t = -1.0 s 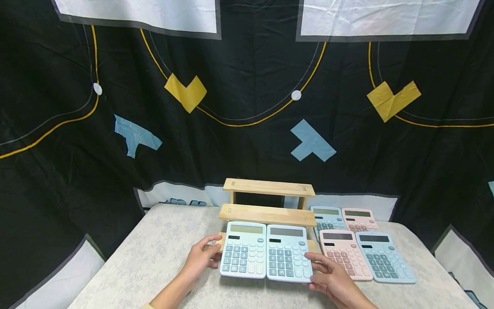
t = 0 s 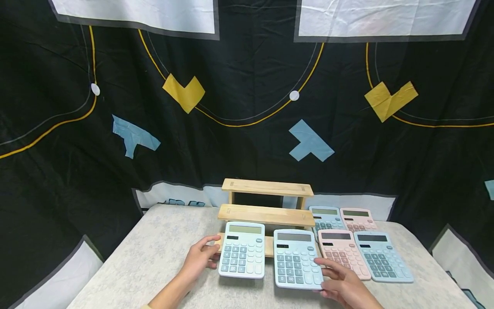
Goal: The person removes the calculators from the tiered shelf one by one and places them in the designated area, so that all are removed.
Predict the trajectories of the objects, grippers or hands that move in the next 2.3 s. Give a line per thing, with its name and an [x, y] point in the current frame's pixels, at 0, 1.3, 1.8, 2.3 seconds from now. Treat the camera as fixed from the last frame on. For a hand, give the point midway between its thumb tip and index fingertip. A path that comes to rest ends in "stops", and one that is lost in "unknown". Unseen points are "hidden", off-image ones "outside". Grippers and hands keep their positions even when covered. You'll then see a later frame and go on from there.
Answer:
light blue calculator: [297, 259] hidden hidden [382, 288]

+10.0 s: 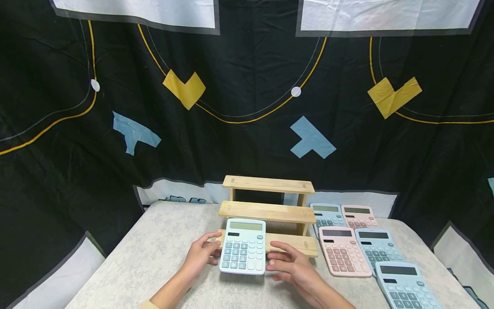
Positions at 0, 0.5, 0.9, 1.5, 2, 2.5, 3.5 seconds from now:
pale mint-blue calculator: [243, 246] [244, 246] [244, 246] [244, 247] [246, 251] [256, 254] [282, 260]
right hand: [264, 249] [257, 254] [256, 256] [257, 257] [260, 261] [270, 263] [298, 269]

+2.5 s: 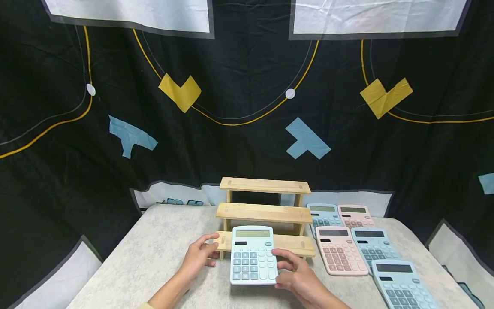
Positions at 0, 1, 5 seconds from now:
pale mint-blue calculator: [254, 255] [280, 260] [357, 289]
right hand: [267, 264] [295, 269] [358, 278]

